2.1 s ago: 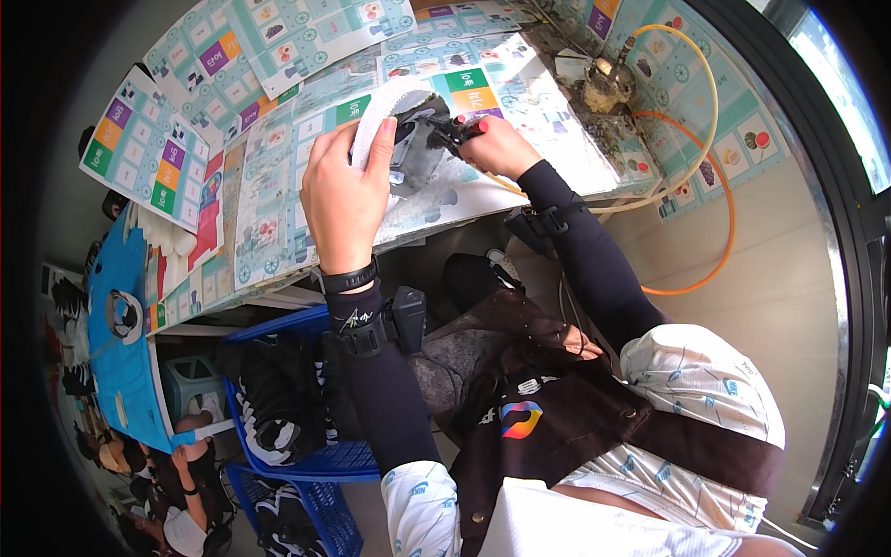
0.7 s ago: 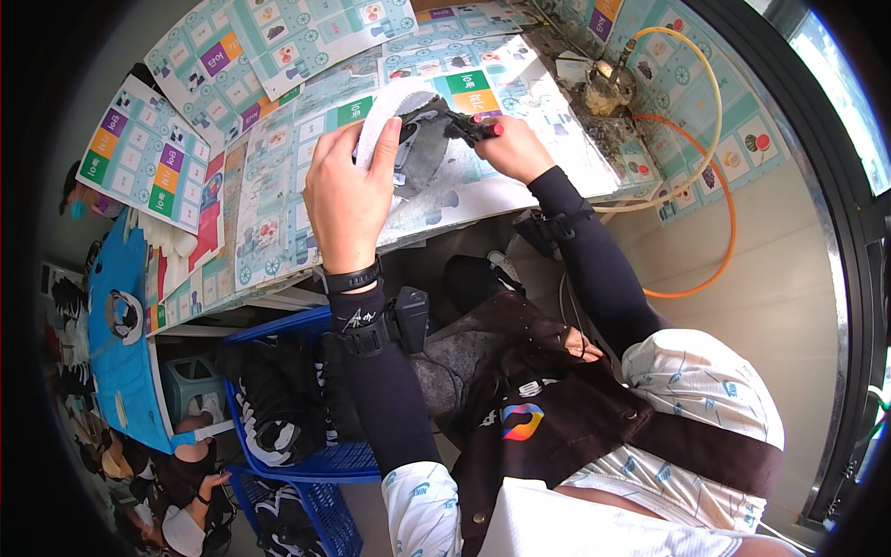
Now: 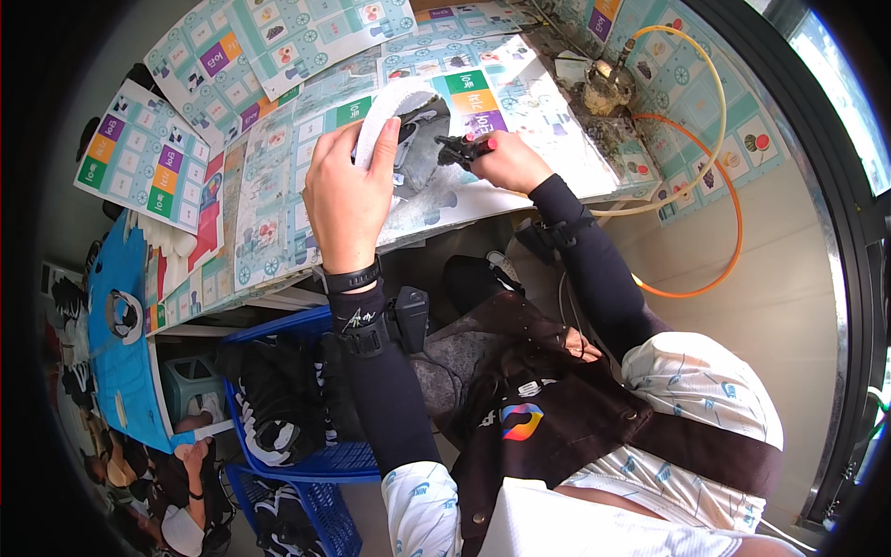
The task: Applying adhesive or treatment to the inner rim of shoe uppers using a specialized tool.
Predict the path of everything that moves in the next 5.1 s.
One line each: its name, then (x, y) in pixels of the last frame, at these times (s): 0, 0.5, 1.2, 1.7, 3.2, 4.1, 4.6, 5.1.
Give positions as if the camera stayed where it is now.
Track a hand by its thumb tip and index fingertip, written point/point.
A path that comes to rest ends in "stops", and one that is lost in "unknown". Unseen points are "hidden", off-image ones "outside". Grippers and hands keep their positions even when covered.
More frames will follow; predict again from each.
black and gray shoe upper with white rim: (409, 135) (408, 135) (408, 137) hidden (413, 132) (237, 399) (118, 401) (124, 382)
adhesive spray gun with red knob: (465, 149) (459, 143) (459, 142) (451, 158) (461, 157) (513, 141) (489, 155) (489, 155)
right hand: (473, 155)/(478, 159) (465, 156)/(470, 159) (461, 152)/(467, 157) (459, 174)/(467, 177) (471, 165)/(468, 163) (536, 153)/(527, 120) (474, 257)/(448, 249) (440, 311)/(421, 308)

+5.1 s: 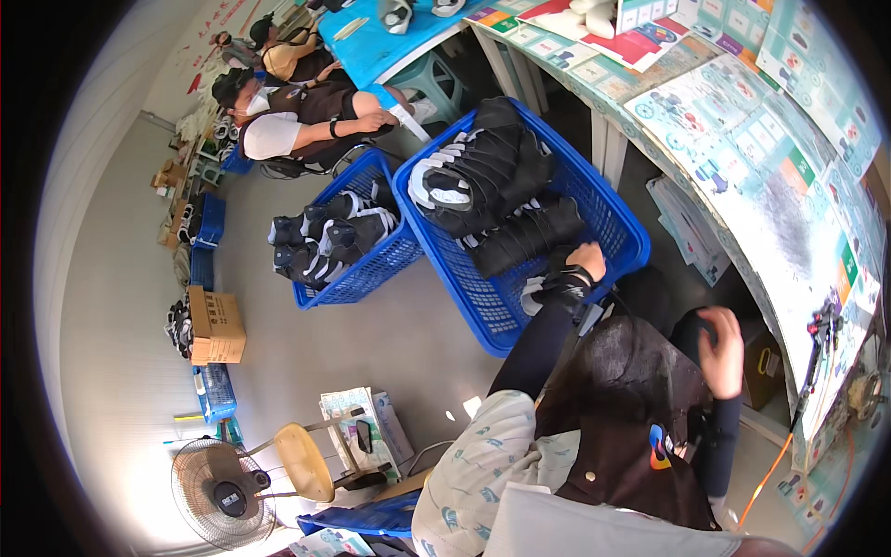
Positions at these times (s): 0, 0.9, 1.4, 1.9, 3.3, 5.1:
black and gray shoe upper with white rim: (543, 290) hidden hidden hidden (577, 272) (711, 322)
right hand: (705, 332)/(705, 314) (564, 332)/(570, 316) (566, 360)/(581, 355) (566, 390)/(585, 372) (698, 338)/(699, 339) (684, 316)/(706, 276)

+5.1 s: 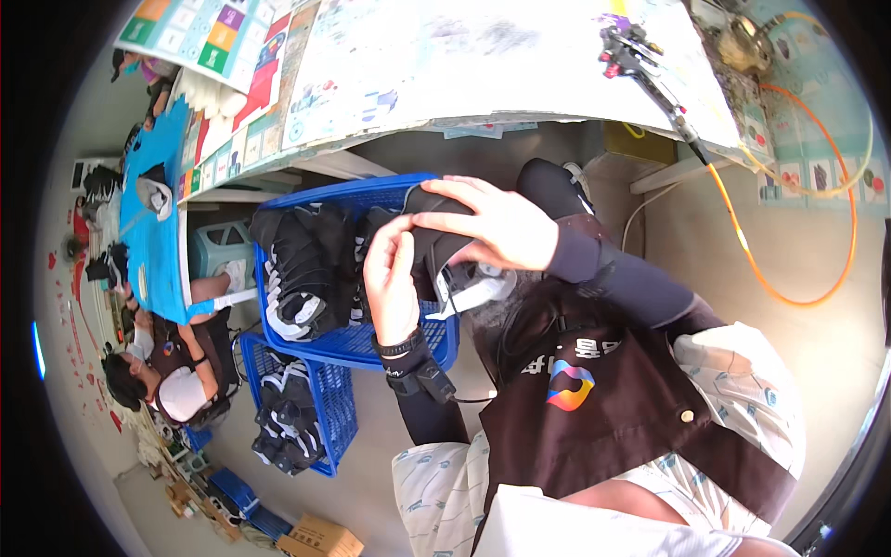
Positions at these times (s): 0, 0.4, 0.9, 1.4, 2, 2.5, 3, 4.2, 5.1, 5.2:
black and gray shoe upper with white rim: (452, 251) (468, 107) (390, 60) outside (581, 8) outside outside outside stops
adhesive spray gun with red knob: (631, 56) (631, 56) (631, 56) (631, 56) (613, 43) (631, 60) (620, 49) (603, 44) stops
left hand: (397, 237)/(399, 223) (384, 253)/(342, 209) (289, 130)/(288, 112) outside outside outside outside outside outside outside
right hand: (466, 240)/(432, 200) (554, 68)/(529, 10) (531, 33)/(536, 2) (599, 62)/(615, 20) (620, 57)/(633, 48) (639, 82)/(631, 88) (637, 64)/(632, 74) (622, 56)/(617, 62) stops

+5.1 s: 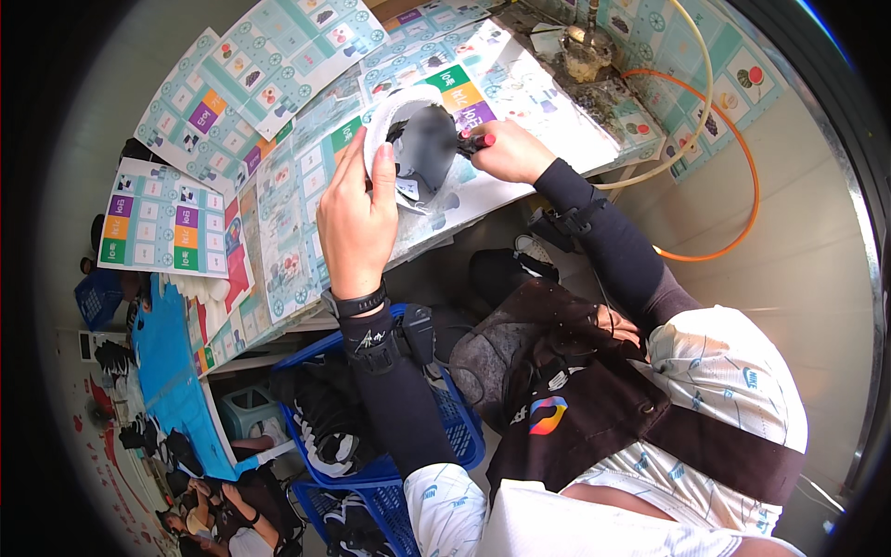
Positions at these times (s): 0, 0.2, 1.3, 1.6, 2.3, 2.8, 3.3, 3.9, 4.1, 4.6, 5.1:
black and gray shoe upper with white rim: (414, 146) (413, 147) (413, 154) (410, 158) stops
adhesive spray gun with red knob: (469, 143) (469, 143) (467, 150) (467, 149) (471, 151) (463, 150) (461, 151) (457, 163) (457, 162) (458, 165) (464, 175)
left hand: (387, 146)/(365, 131) (386, 147)/(365, 133) (405, 210)/(375, 179) (409, 214)/(377, 183) (407, 215)/(378, 185) (404, 217)/(376, 186) (405, 220)/(373, 189) stops
right hand: (480, 145)/(484, 152) (480, 144)/(484, 151) (483, 159)/(479, 159) (481, 156)/(474, 152) (478, 158)/(472, 156) (476, 158)/(472, 157) (475, 160)/(472, 158) (472, 174)/(469, 168) (470, 173)/(469, 166) (472, 176)/(470, 169) (482, 187)/(484, 184)

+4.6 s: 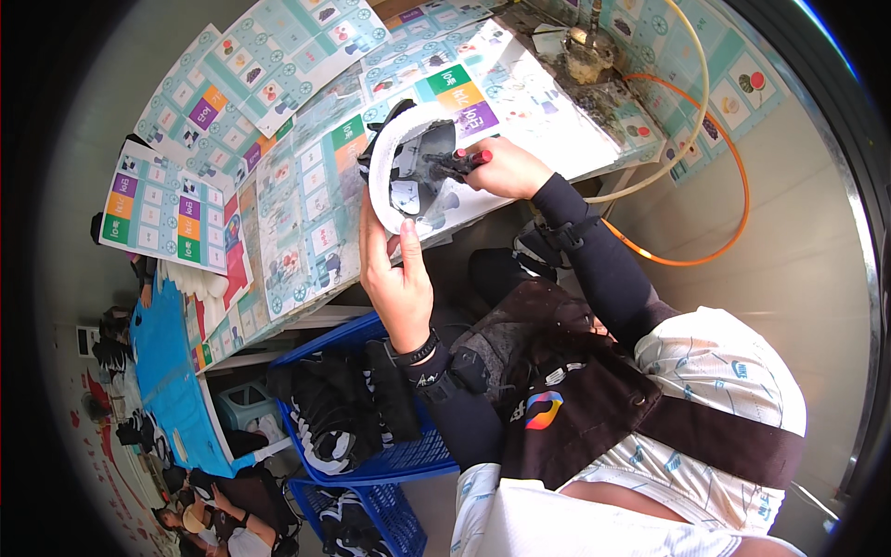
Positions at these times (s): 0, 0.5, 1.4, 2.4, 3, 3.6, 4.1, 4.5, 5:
adhesive spray gun with red knob: (458, 164) (464, 174) (469, 154) (472, 154) (468, 168) (476, 151) (480, 149) (476, 159) (468, 170)
right hand: (472, 176)/(470, 169) (481, 186)/(483, 184) (481, 166)/(482, 168) (482, 164)/(482, 164) (479, 181)/(481, 177) (486, 159)/(486, 158) (488, 162)/(491, 159) (486, 167)/(490, 166) (481, 182)/(486, 182)

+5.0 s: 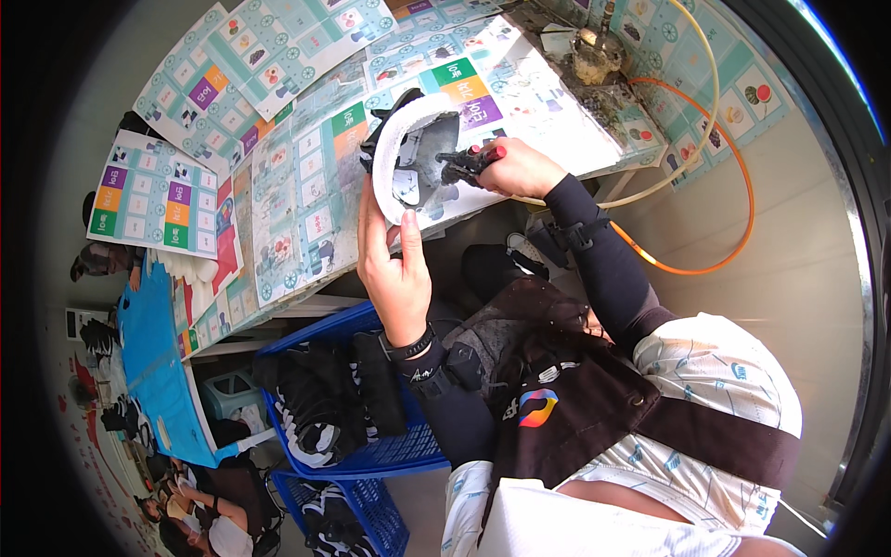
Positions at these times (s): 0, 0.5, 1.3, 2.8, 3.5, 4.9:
black and gray shoe upper with white rim: (413, 153) (413, 154) (409, 130) (428, 98) (429, 101) (427, 109)
adhesive spray gun with red knob: (471, 163) (460, 156) (465, 130) (480, 121) (493, 120) (494, 123)
right hand: (483, 175)/(488, 176) (471, 172)/(477, 174) (475, 140)/(472, 138) (492, 129)/(489, 126) (502, 132)/(499, 124) (497, 136)/(495, 126)

